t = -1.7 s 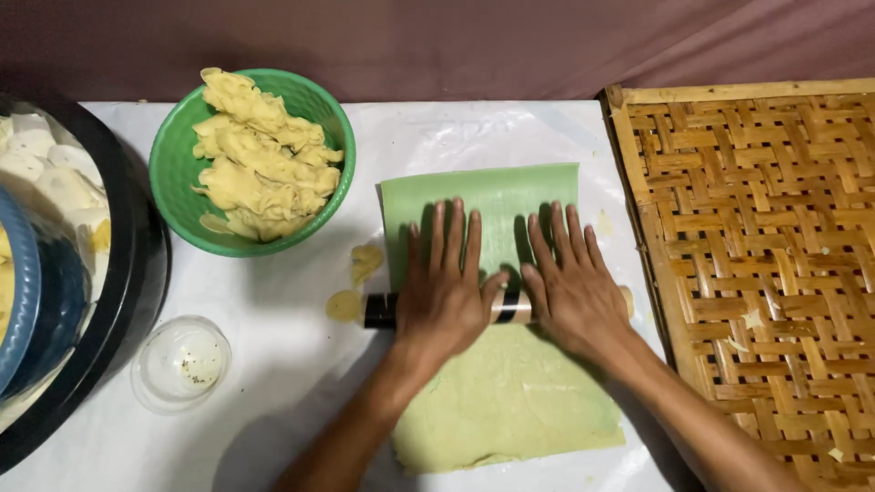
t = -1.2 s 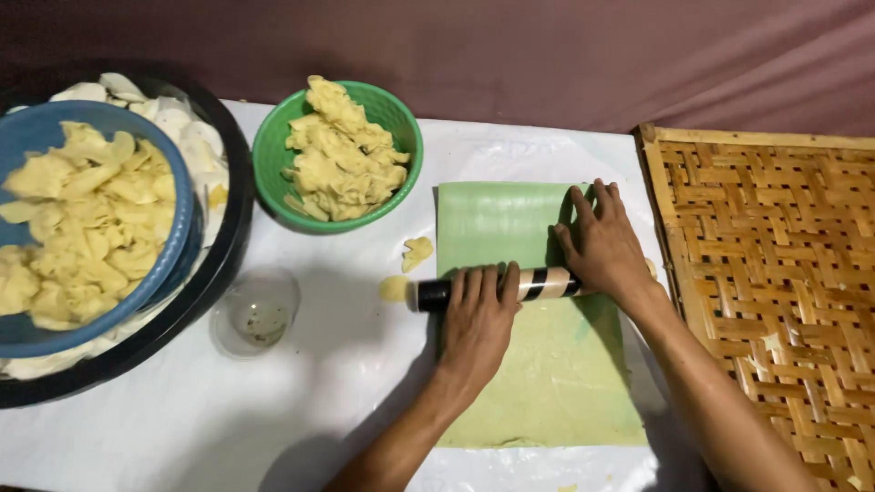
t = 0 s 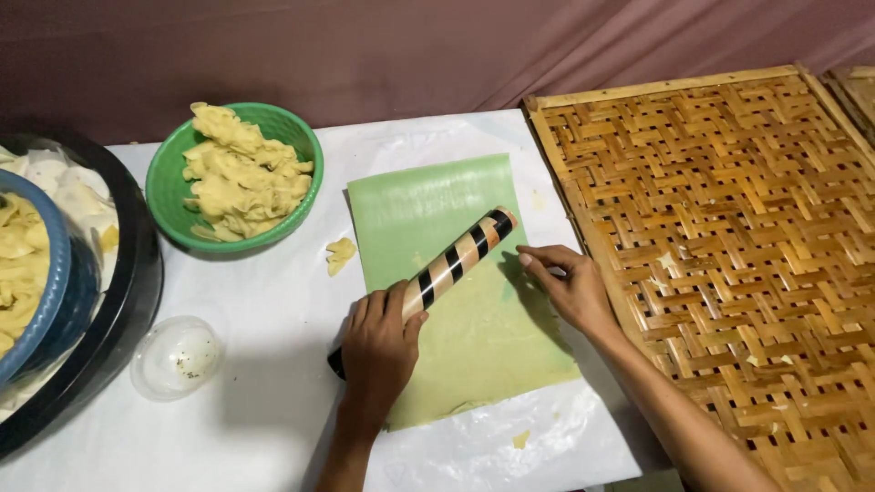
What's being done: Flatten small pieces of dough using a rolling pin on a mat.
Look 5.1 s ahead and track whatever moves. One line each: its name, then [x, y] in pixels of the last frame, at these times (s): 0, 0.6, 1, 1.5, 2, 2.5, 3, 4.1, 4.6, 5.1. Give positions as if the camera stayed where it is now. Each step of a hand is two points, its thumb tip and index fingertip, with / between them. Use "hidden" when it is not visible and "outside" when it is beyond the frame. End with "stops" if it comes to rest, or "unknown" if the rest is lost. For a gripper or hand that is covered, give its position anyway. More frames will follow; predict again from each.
black-striped rolling pin: [424, 290] [423, 288] [425, 286] [424, 285] [423, 275] [489, 308] [498, 294] [485, 268] [479, 313] [487, 337]
flattened dough sheet: [472, 342] [472, 342] [472, 342] [472, 342] [464, 345] [484, 360] [484, 360] [484, 360] [484, 360] [458, 357]
left hand: [422, 312]/[406, 284] [423, 310]/[407, 284] [424, 311]/[409, 284] [424, 310]/[408, 282] [415, 301]/[400, 271] [472, 322]/[473, 288] [489, 283]/[470, 245] [484, 203]/[453, 154] [487, 332]/[468, 285] [485, 355]/[482, 321]
right hand: [523, 262]/[519, 252] [510, 283]/[506, 283] [519, 288]/[510, 278] [505, 311]/[506, 298] [518, 389]/[485, 361] [551, 358]/[543, 317] [527, 267]/[531, 230] [516, 203]/[529, 174] [503, 214]/[518, 179] [518, 218]/[535, 193]

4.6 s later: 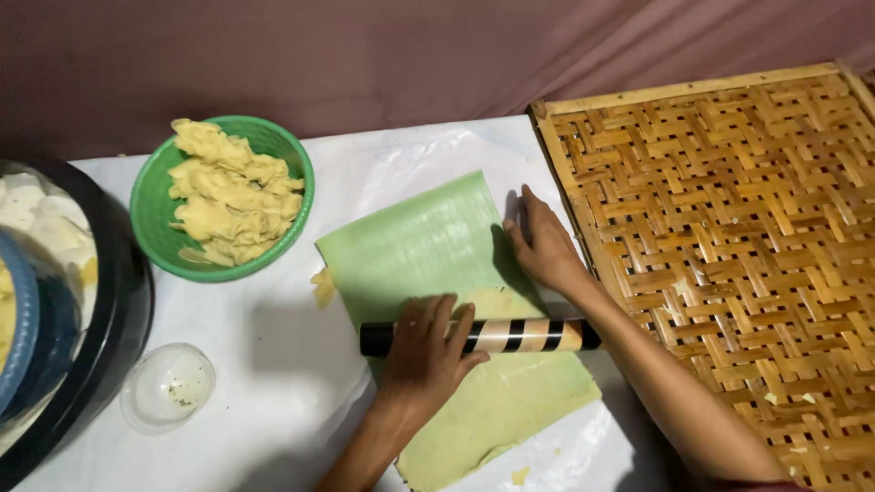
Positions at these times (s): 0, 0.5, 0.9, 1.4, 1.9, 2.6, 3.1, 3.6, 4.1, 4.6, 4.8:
black-striped rolling pin: [480, 336] [487, 362] [482, 340] [483, 315] [470, 285] [475, 326] [483, 332] [486, 365] [349, 356] [312, 411] [333, 409]
light green mat: [453, 324] [455, 315] [447, 316] [447, 316] [447, 316] [447, 316] [447, 316] [447, 316] [437, 299] [391, 332] [391, 332]
flattened dough sheet: [487, 385] [460, 372] [454, 380] [454, 380] [454, 380] [454, 380] [454, 380] [454, 380] [470, 342] [487, 312] [487, 312]
small flat dough scrap: [323, 286] [323, 286] [323, 286] [323, 286] [323, 286] [323, 286] [323, 286] [323, 286] [323, 286] [324, 267] [320, 246]
left hand: [488, 355]/[468, 307] [486, 379]/[482, 346] [482, 327]/[464, 282] [490, 285]/[467, 239] [499, 255]/[482, 233] [487, 313]/[449, 279] [485, 323]/[454, 273] [475, 384]/[469, 336] [336, 423]/[326, 377] [340, 443]/[341, 441] [377, 431]/[341, 426]
right hand: [508, 225]/[526, 186] [525, 228]/[545, 199] [511, 318]/[521, 276] [508, 285]/[521, 241] [520, 205]/[533, 184] [479, 268]/[496, 223] [502, 302]/[506, 256] [500, 442]/[514, 353] [524, 418]/[523, 389] [322, 264]/[326, 256] [337, 236]/[334, 228]

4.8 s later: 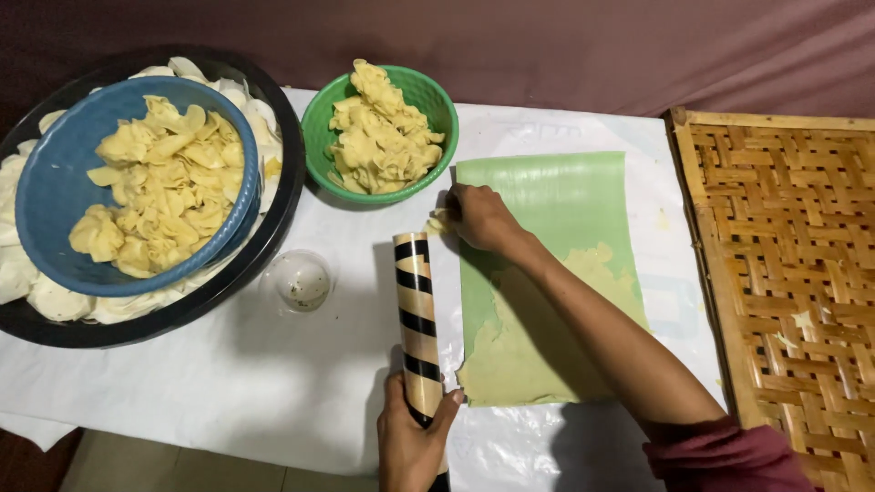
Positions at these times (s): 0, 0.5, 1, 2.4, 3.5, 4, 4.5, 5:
black-striped rolling pin: [422, 362] [496, 342] [461, 340] [460, 345] [465, 331] [467, 332] [468, 344] [464, 344]
small flat dough scrap: [437, 221] [539, 231] [559, 259] hidden hidden hidden hidden hidden
small yellow dough lump: hidden hidden hidden hidden hidden [461, 122] [635, 228] [641, 250]
left hand: [459, 393]/[424, 380] [517, 376]/[488, 353] [488, 365]/[469, 350] [486, 367]/[468, 355] [496, 357]/[471, 351] [495, 364]/[475, 360] [495, 374]/[478, 365] [480, 358]/[467, 365]
right hand: [456, 216]/[455, 209] [536, 231]/[531, 236] [574, 268]/[559, 247] [622, 239]/[616, 224] [428, 143]/[433, 132] [483, 97]/[466, 110] [664, 231]/[666, 226] [612, 298]/[597, 285]

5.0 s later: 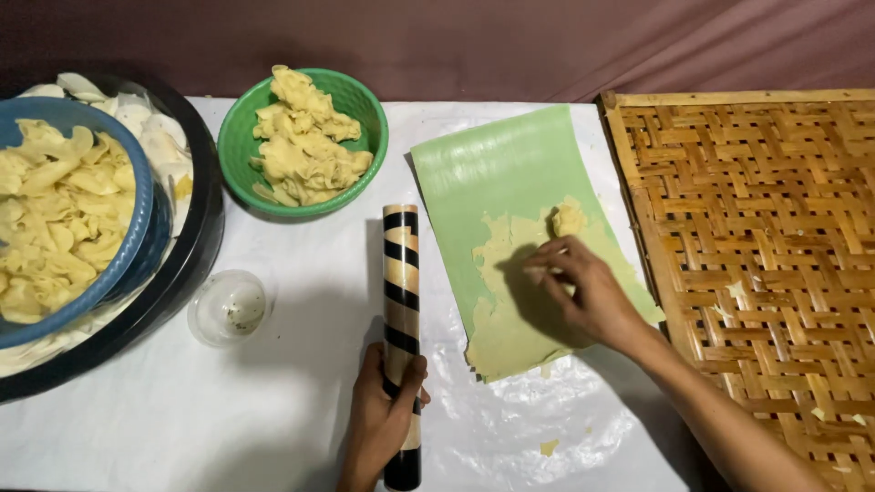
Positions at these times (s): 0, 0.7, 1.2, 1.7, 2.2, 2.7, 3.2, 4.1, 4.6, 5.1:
black-striped rolling pin: [402, 346] [424, 325] [412, 324] [420, 330] [455, 332] [456, 318] [449, 279] [459, 320] [466, 347] [456, 321]
left hand: [420, 358]/[408, 367] [426, 365]/[394, 315] [415, 350]/[393, 314] [422, 351]/[403, 321] [437, 347]/[450, 311] [476, 325]/[443, 274] [444, 233]/[405, 197] [465, 301]/[437, 265] [486, 368]/[451, 315] [473, 309]/[439, 257]
right hand: [545, 278]/[530, 266] [486, 356]/[467, 337] [493, 334]/[483, 316] [482, 358]/[466, 328] [493, 323]/[484, 280] [487, 294]/[483, 242] [467, 208]/[469, 169] [479, 272]/[483, 224] [495, 334]/[499, 276] [475, 279]/[473, 230]

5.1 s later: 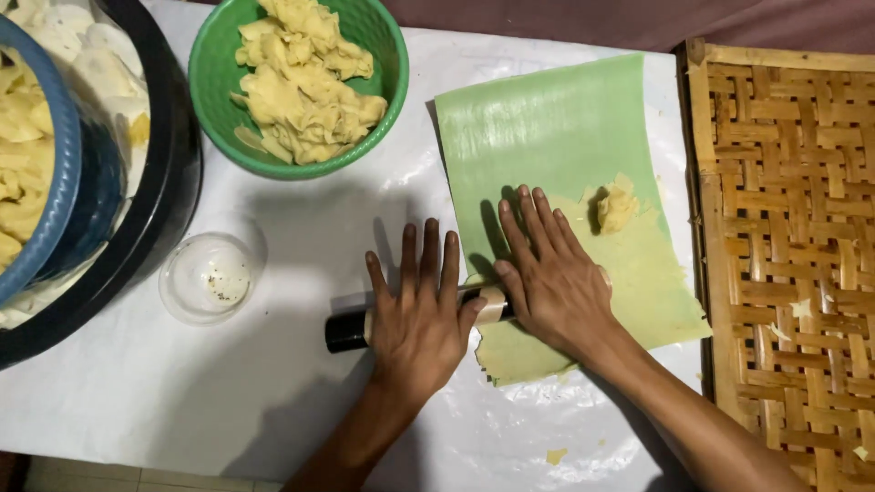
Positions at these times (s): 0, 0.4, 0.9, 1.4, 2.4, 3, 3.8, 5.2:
black-striped rolling pin: [468, 309] [464, 268] [472, 307] [469, 307] [472, 306] [406, 287] [419, 295] [482, 288]
small yellow dough lump: [617, 206] [617, 206] [621, 186] [635, 163] [672, 171] [675, 185] stops
left hand: [488, 297]/[455, 233] [470, 218]/[431, 178] [484, 326]/[457, 299] [477, 325]/[460, 296] [474, 330]/[463, 292] [410, 316]/[378, 283] [422, 326]/[391, 289] [498, 275]/[457, 223]
right hand: [495, 262]/[500, 202] [501, 164]/[511, 132] [626, 196]/[645, 191] [639, 178]/[653, 159] [696, 190]/[691, 168] [524, 306]/[511, 280] [526, 319]/[504, 282] [515, 230]/[514, 176]

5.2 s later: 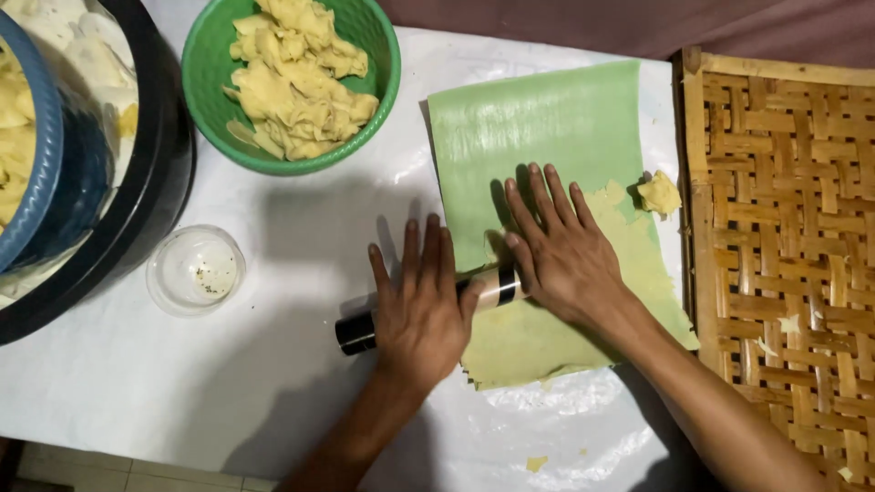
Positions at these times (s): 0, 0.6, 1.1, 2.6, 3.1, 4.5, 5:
black-striped rolling pin: [473, 292] [464, 272] [451, 273] [385, 325] [370, 324] stops
light green mat: [554, 223] [554, 223] [554, 223] [558, 248] [569, 249] stops
small yellow dough lump: [659, 194] [659, 194] [659, 194] [659, 194] [673, 226] [677, 242] [684, 242]
left hand: [489, 280]/[449, 229] [471, 236]/[426, 187] [480, 286]/[450, 250] [384, 348]/[363, 310] [370, 342]/[356, 304] [379, 329]/[350, 300] [382, 335]/[351, 302]
right hand: [506, 237]/[506, 185] [497, 184]/[507, 136] [504, 137]/[513, 118] [610, 395]/[589, 369] [701, 192]/[694, 210] [713, 228]/[711, 241] [485, 290]/[477, 273]

